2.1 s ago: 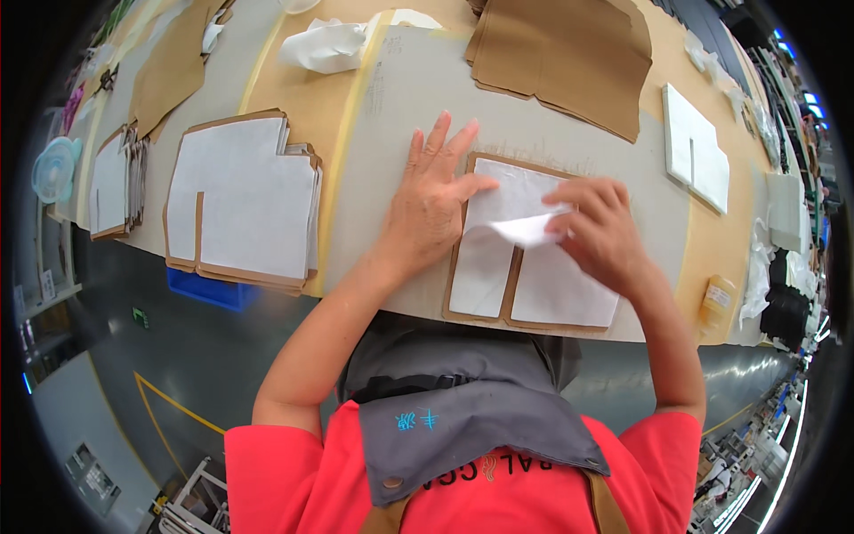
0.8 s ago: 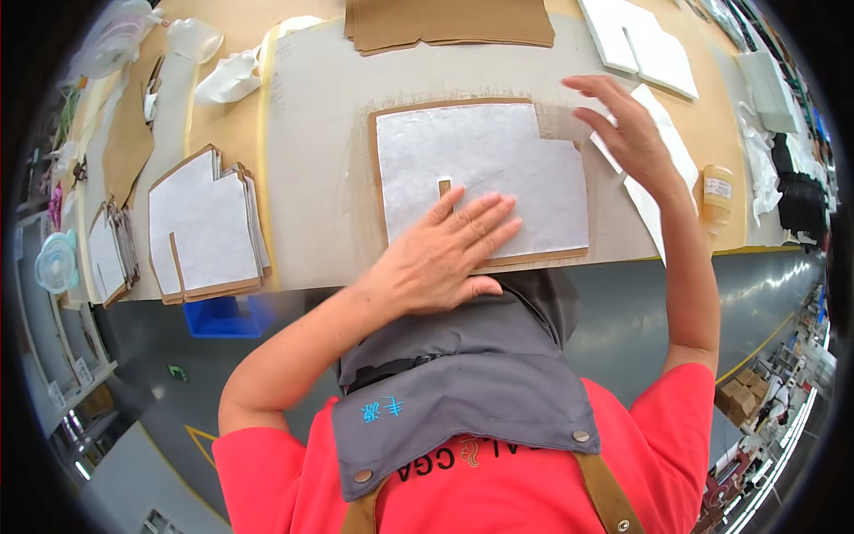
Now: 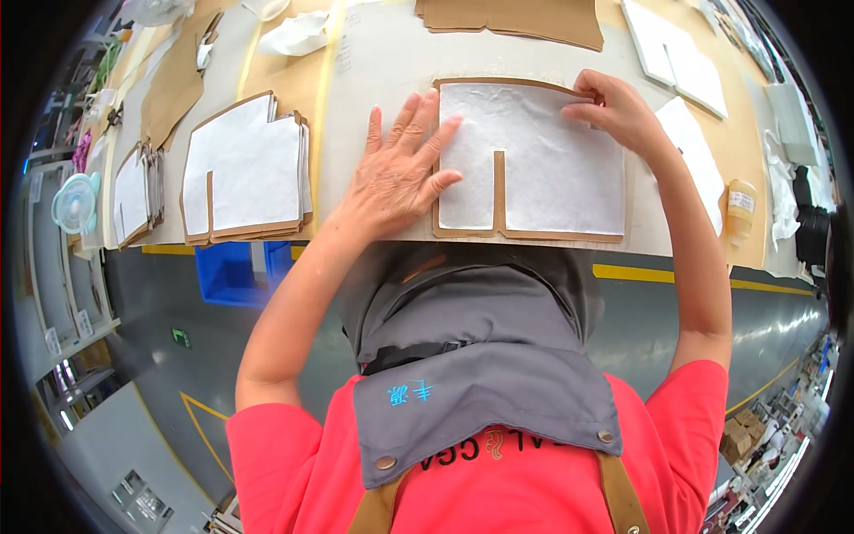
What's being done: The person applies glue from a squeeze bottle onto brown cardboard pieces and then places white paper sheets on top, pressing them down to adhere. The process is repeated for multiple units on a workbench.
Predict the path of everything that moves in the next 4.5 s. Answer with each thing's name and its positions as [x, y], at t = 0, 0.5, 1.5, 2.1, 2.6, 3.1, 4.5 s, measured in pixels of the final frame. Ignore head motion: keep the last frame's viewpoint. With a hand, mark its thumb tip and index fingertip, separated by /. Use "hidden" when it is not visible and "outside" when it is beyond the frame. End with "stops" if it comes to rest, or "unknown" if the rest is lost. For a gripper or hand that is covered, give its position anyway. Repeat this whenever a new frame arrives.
brown cardboard piece with white lining: [528, 160] [339, 141] [240, 174] stops
brown notched cardboard piece: [511, 17] [511, 17] outside outside [601, 59] [517, 162] [516, 168]
amber glue squeeze bottle: [741, 210] [741, 210] [741, 210] [741, 210] [741, 210] [741, 210] [708, 155]
left hand: [455, 174]/[451, 115] [268, 183]/[271, 156] [307, 88]/[305, 69] outside [513, 30]/outside [443, 142]/[445, 104] [448, 180]/[453, 148]
right hand: [567, 112]/[587, 101] [438, 49]/[442, 41] [483, 38]/[478, 39] [507, 16]/[507, 8] [665, 67]/[649, 50] [598, 164]/[614, 177] [753, 177]/[711, 133]

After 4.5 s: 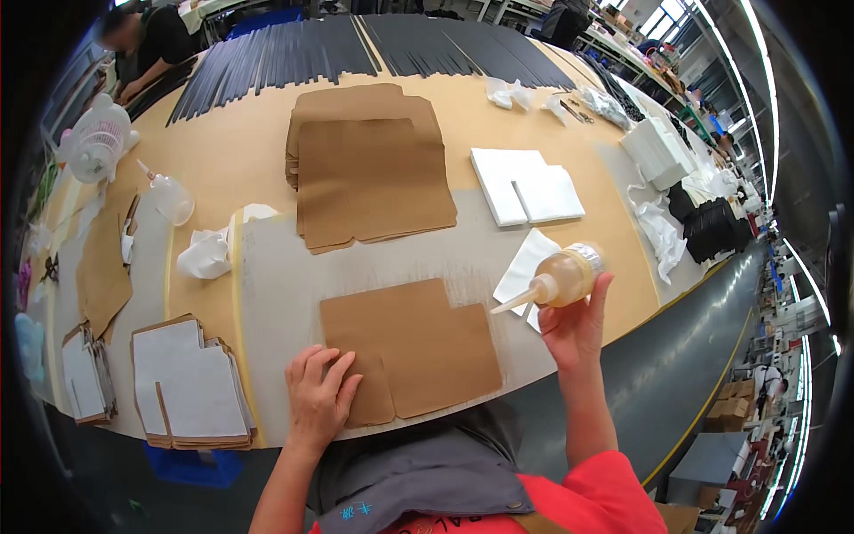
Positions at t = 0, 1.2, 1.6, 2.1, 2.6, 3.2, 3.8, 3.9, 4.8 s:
amber glue squeeze bottle: [566, 275] [418, 323] [456, 322] [509, 315] [528, 301] [549, 327] [571, 336] [573, 343] [582, 385]
right hand: [609, 276]/[564, 257] [388, 382]/[418, 291] [423, 376]/[465, 290] [477, 356]/[528, 282] [515, 323]/[554, 272] [535, 352]/[578, 299] [568, 356]/[597, 314] [571, 363]/[598, 321] [591, 401]/[595, 367]

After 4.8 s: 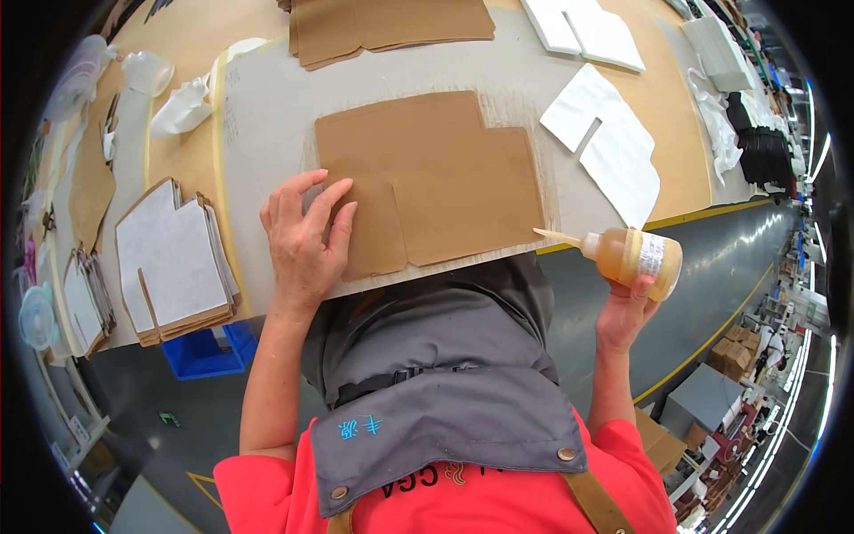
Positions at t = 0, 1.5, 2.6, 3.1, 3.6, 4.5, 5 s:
amber glue squeeze bottle: [635, 259] [496, 186] [548, 238] [582, 165] [519, 157] [485, 224] [460, 74]
left hand: [345, 209]/[344, 184] [334, 223]/[331, 199] [333, 221]/[330, 196] [331, 221]/[326, 197] [335, 223]/[331, 199] [329, 216]/[325, 196] [309, 217]/[305, 195]
right hand: [649, 280]/[652, 242] [469, 249]/[541, 137] [549, 287]/[580, 195] [624, 181]/[593, 139] [546, 174]/[537, 128] [500, 258]/[505, 169] [498, 69]/[470, 58]

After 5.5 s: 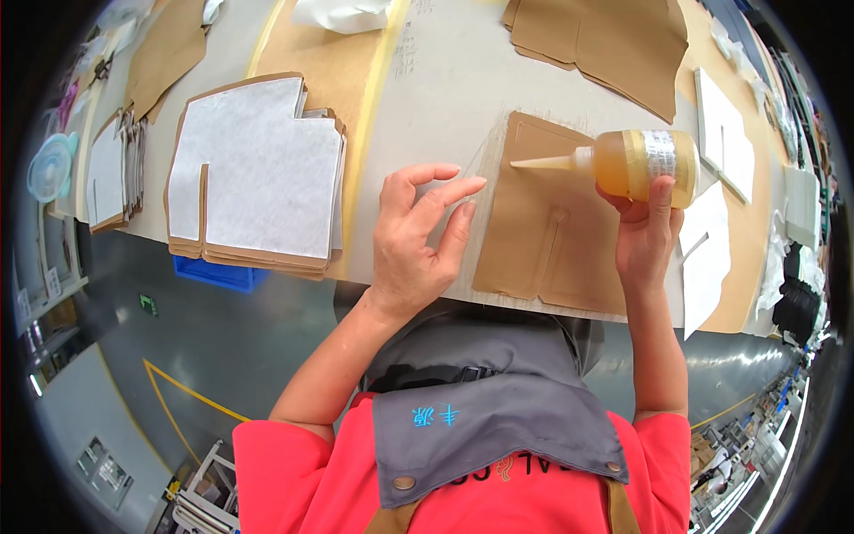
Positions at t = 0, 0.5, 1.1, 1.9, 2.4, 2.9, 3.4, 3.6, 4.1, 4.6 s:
white notched paper sheet: [705, 254] [705, 254] [705, 254] [688, 246] [697, 255] [740, 308] [703, 220] [598, 249] [584, 240] [583, 228]
amber glue squeeze bottle: [643, 166] [621, 236] [646, 295] [749, 277] stops
left hand: [461, 205]/[475, 182] [461, 201]/[475, 180] [461, 197]/[473, 178] [421, 197]/[436, 179] [671, 211]/[694, 176] [740, 302]/[733, 295] [762, 270]/[747, 240] [557, 225]/[551, 177] [530, 207]/[522, 155] [532, 191]/[521, 143]
right hand: [669, 179]/[643, 149] [648, 263]/[633, 200] [663, 337]/[669, 254] [720, 210]/[729, 206] [730, 234]/[733, 234] [752, 320]/[763, 309] [702, 294]/[682, 256] [648, 297]/[638, 277] [647, 272]/[647, 244] [643, 257]/[644, 231]

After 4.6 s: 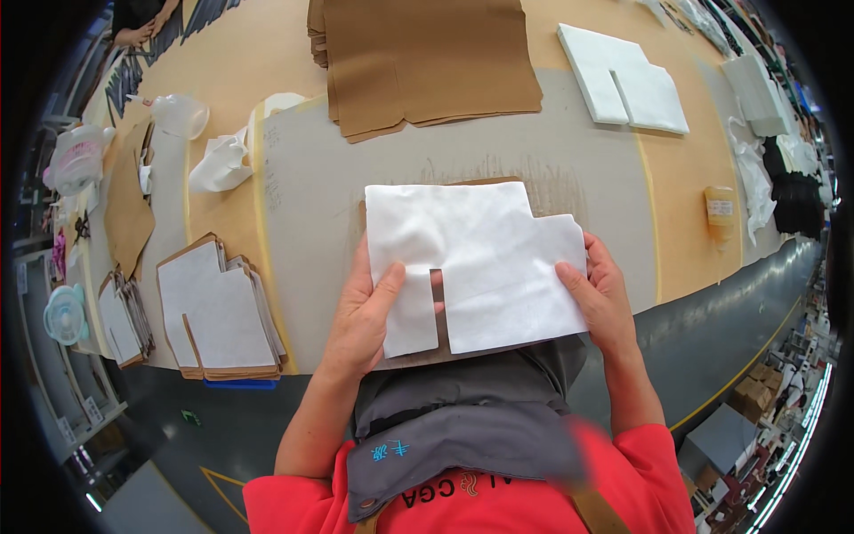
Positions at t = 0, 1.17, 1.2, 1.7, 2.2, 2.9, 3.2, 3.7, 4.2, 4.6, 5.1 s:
white notched paper sheet: [476, 267] [474, 266] [474, 266] [473, 266] [475, 265] [472, 266] [472, 266] [471, 266] [470, 268] [459, 249] [462, 251]
left hand: [400, 263]/[388, 218] [401, 269]/[370, 219] [400, 270]/[369, 220] [410, 274]/[395, 232] [410, 278]/[389, 236] [413, 303]/[379, 243] [410, 303]/[381, 242] [409, 302]/[380, 240] [392, 289]/[371, 235] [517, 271]/[540, 244] [531, 277]/[556, 254]
right hand: [559, 264]/[559, 233] [562, 262]/[562, 232] [562, 262]/[562, 232] [564, 261]/[564, 231] [566, 262]/[565, 233] [563, 261]/[565, 231] [563, 260]/[567, 230] [564, 261]/[568, 229] [565, 264]/[576, 227] [566, 271]/[583, 226] [574, 283]/[590, 241]

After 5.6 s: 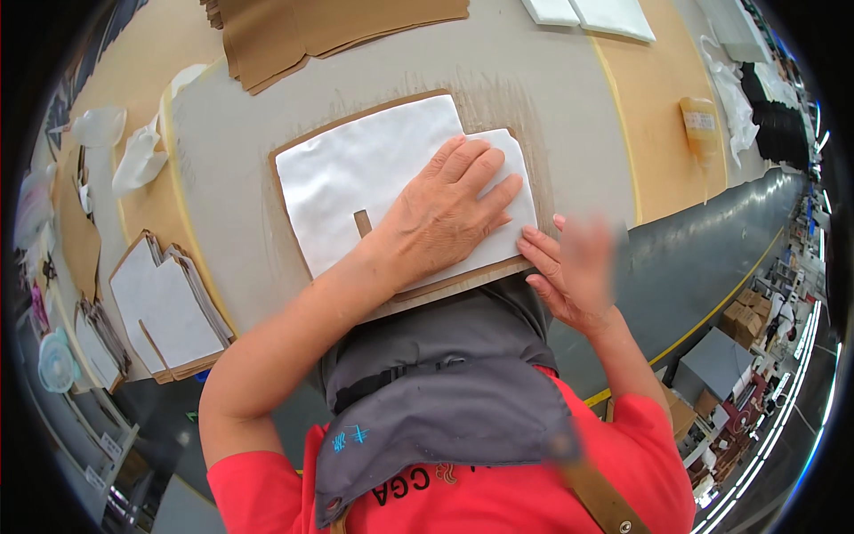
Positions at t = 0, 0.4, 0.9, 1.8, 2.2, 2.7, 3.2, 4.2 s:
white notched paper sheet: [394, 194] [396, 206] [396, 206] [396, 206] [396, 206] [398, 196] [392, 199] [620, 318]
left hand: [495, 216]/[516, 180] [436, 190]/[468, 131] [370, 293]/[351, 224] [362, 213]/[318, 151] [290, 231]/[243, 188] [275, 232]/[249, 194] [294, 194]/[289, 161] [270, 197]/[301, 161]
right hand: [525, 277]/[524, 245] [497, 299]/[501, 237] [442, 317]/[429, 229] [437, 208]/[460, 100] [392, 156]/[391, 120] [332, 142]/[337, 139] [352, 154]/[339, 153] [726, 345]/[728, 330]

